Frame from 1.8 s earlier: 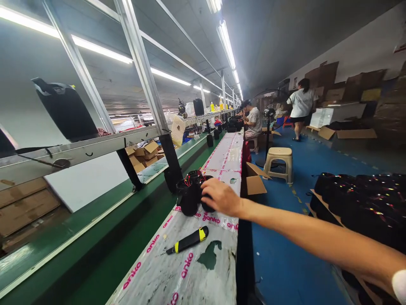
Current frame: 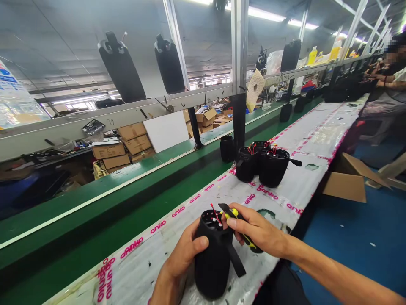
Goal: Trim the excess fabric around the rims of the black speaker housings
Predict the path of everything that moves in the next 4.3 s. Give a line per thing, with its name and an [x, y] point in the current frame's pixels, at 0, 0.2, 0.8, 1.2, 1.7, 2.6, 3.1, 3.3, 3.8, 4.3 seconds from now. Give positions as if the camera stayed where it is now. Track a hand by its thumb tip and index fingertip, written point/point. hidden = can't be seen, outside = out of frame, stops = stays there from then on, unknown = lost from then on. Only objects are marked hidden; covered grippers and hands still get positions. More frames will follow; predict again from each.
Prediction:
yellow and black utility knife: [240, 226] [239, 214] [250, 250] [244, 254] [244, 259] [242, 249] [243, 249] [241, 251] [239, 250] [260, 245]
black fabric-covered speaker housing: [212, 256] [213, 259] [224, 252] [224, 253] [226, 258] [224, 255] [223, 258] [223, 259] [225, 258] [221, 266]
left hand: [212, 234]/[220, 219] [221, 234]/[215, 220] [230, 253]/[211, 227] [228, 251]/[211, 227] [228, 258]/[212, 224] [227, 258]/[212, 223] [227, 258]/[211, 223] [228, 258]/[212, 224] [228, 259]/[212, 225] [226, 250]/[208, 224]
right hand: [227, 219]/[224, 222] [231, 217]/[228, 217] [253, 256]/[254, 259] [246, 262]/[247, 262] [251, 272]/[246, 264] [248, 265]/[248, 260] [245, 255]/[249, 259] [243, 257]/[245, 260] [247, 259]/[247, 257] [257, 244]/[256, 253]

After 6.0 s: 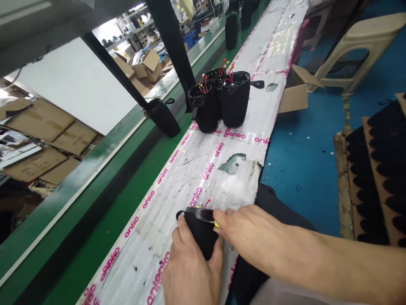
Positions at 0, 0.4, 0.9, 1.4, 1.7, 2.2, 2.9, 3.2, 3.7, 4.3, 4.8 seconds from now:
yellow and black utility knife: [216, 224] [214, 223] [216, 219] [213, 218] [224, 220] [239, 222] [226, 220] [199, 231] [196, 242] [194, 243] [194, 248]
black fabric-covered speaker housing: [203, 239] [202, 254] [203, 255] [205, 252] [207, 253] [212, 254] [208, 258] [189, 259] [184, 274] stops
left hand: [209, 235]/[181, 218] [207, 230]/[185, 207] [208, 229]/[185, 203] [208, 228]/[185, 201] [213, 231]/[188, 201] [216, 229]/[190, 201] [212, 227]/[191, 202] [187, 231]/[149, 211] [178, 242]/[140, 229] [173, 245]/[121, 236] [175, 249]/[139, 238]
right hand: [223, 229]/[219, 227] [229, 229]/[220, 223] [219, 226]/[221, 222] [225, 227]/[220, 224] [224, 229]/[227, 226] [239, 226]/[239, 224] [229, 227]/[234, 227] [206, 236]/[204, 235] [212, 245]/[206, 252] [202, 245]/[200, 246] [218, 248]/[200, 249]

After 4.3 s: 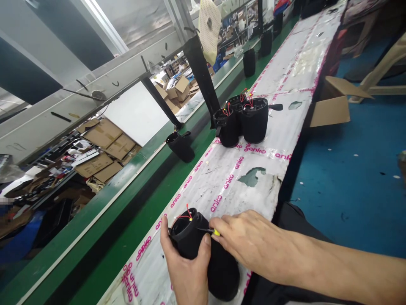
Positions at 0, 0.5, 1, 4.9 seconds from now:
yellow and black utility knife: [216, 232] [216, 236] [215, 240] [214, 224]
black fabric-covered speaker housing: [207, 253] [208, 254] [204, 255] [108, 293]
left hand: [200, 230]/[164, 217] [202, 233]/[176, 220] [195, 233]/[170, 221] [91, 284]/outside
right hand: [223, 235]/[221, 235] [236, 241]/[221, 237] [222, 239]/[213, 236] [196, 226]/[197, 221]

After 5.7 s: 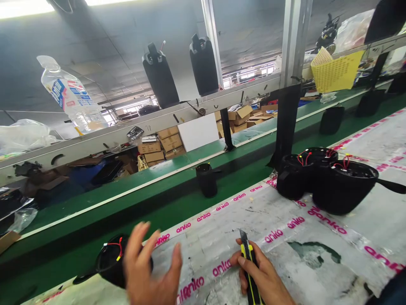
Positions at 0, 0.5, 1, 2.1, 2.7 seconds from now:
yellow and black utility knife: [250, 267] [263, 264] [278, 261] [270, 288] [279, 284]
black fabric-covered speaker housing: [207, 180] [210, 176] [247, 282] [249, 283] [247, 292]
left hand: [175, 239]/[158, 228] [215, 174]/[203, 168] [233, 294]/[225, 246] [242, 302]/[230, 249] [241, 294]/[224, 251]

